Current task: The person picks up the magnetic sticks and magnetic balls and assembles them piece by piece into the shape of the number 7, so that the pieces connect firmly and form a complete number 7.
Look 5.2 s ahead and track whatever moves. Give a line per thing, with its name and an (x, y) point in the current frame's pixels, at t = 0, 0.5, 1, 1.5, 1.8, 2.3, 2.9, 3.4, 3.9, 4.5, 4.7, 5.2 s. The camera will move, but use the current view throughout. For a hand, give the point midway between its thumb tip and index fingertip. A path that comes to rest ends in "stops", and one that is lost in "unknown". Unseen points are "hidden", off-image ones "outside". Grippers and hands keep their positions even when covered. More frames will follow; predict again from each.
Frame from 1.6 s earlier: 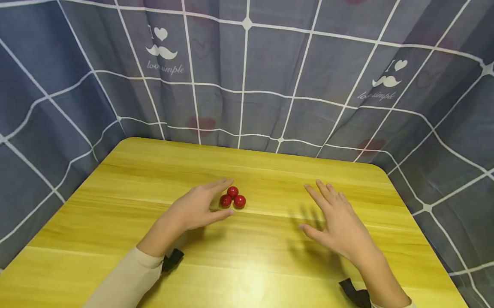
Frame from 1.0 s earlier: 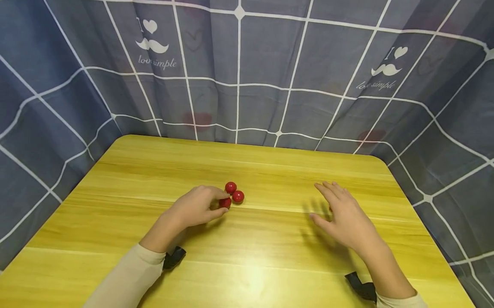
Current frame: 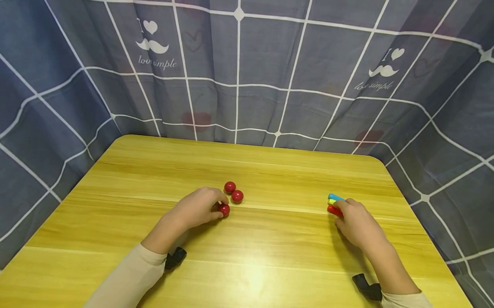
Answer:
red magnetic ball: (224, 210) (223, 213) (222, 217) (222, 221) (224, 223) (224, 226) (227, 231) stops
red magnetic stick: (336, 211) (336, 218) (329, 222) (319, 226) (313, 225) (301, 226) (282, 228) (268, 229) (254, 236) (246, 237) stops
left hand: (222, 213) (221, 218) (221, 222) (220, 226) (221, 228) (223, 230) (225, 237) stops
right hand: (336, 216) (336, 223) (331, 226) (320, 229) (315, 229) (300, 231) (281, 232) (268, 233) (254, 239) (245, 240) (246, 241) (249, 233)

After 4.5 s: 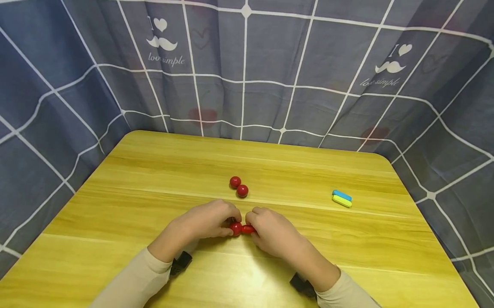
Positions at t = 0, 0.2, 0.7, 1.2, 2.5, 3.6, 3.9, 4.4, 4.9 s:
red magnetic ball: (242, 191) (242, 191) (242, 191) (242, 191) (249, 198) (263, 208) (267, 212) (275, 221) (274, 224)
right hand: (250, 232) (250, 234) (253, 226) (256, 213) (245, 201) (258, 212) (263, 215) (272, 225) (272, 228)

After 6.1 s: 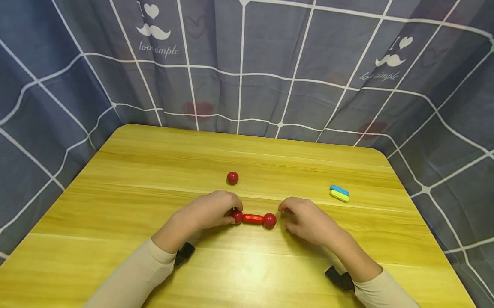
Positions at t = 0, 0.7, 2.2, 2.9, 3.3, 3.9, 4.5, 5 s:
yellow-green magnetic stick: (340, 196) (340, 196) (338, 201) (333, 212) (326, 215) (314, 224) (302, 230) (291, 239)
right hand: (282, 219) (312, 209) (338, 202) (331, 214) (324, 219) (313, 228) (302, 236) (290, 245)

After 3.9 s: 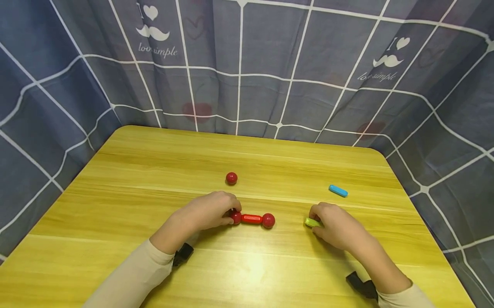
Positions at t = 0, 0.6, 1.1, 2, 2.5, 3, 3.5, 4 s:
yellow-green magnetic stick: (313, 223) (301, 229) (290, 239) (273, 249) (263, 245) (265, 239) stops
right hand: (312, 228) (301, 236) (290, 245) (274, 255) (265, 251) (264, 242) (268, 242) (289, 229)

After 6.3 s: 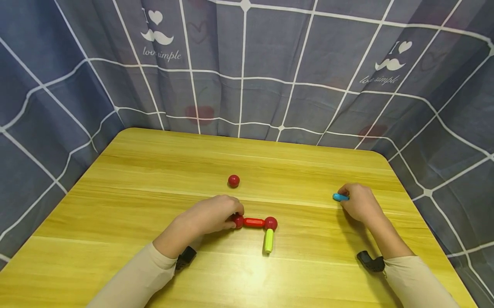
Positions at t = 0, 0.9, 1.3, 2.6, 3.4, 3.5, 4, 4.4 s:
blue magnetic stick: (341, 198) (331, 210) (321, 216) (298, 239) (287, 256) (284, 259) (273, 269) (266, 264)
right hand: (338, 197) (326, 212) (317, 219) (295, 244) (290, 265) (287, 268) (278, 280) (272, 276)

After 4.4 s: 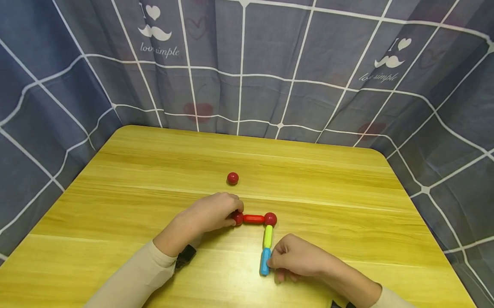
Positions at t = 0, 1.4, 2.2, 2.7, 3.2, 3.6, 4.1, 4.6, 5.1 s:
red magnetic ball: (238, 218) (237, 218) (238, 217) (238, 218) (238, 216) (238, 214) (242, 206) (243, 200) (243, 197)
red magnetic ball: (270, 219) (270, 219) (271, 220) (271, 219) (272, 220) (271, 216) (274, 210) (274, 203) (273, 202)
red magnetic ball: (232, 178) (232, 178) (233, 180) (228, 189) (223, 202) (222, 219) (231, 239) (241, 246) (249, 251)
red magnetic stick: (254, 219) (254, 219) (254, 219) (254, 219) (255, 218) (255, 216) (258, 208) (259, 202) (257, 200)
yellow-green magnetic stick: (268, 237) (268, 237) (268, 230) (268, 231) (269, 230) (269, 226) (271, 218) (272, 210) (271, 209)
blue magnetic stick: (266, 262) (263, 262) (264, 263) (264, 264) (264, 263) (265, 258) (267, 247) (266, 239) (265, 238)
left hand: (234, 223) (236, 195) (233, 183) (226, 192) (220, 205) (220, 223) (229, 242) (238, 250) (248, 257)
right hand: (272, 274) (274, 255) (262, 264) (259, 265) (258, 265) (259, 259) (262, 251) (261, 241) (260, 239)

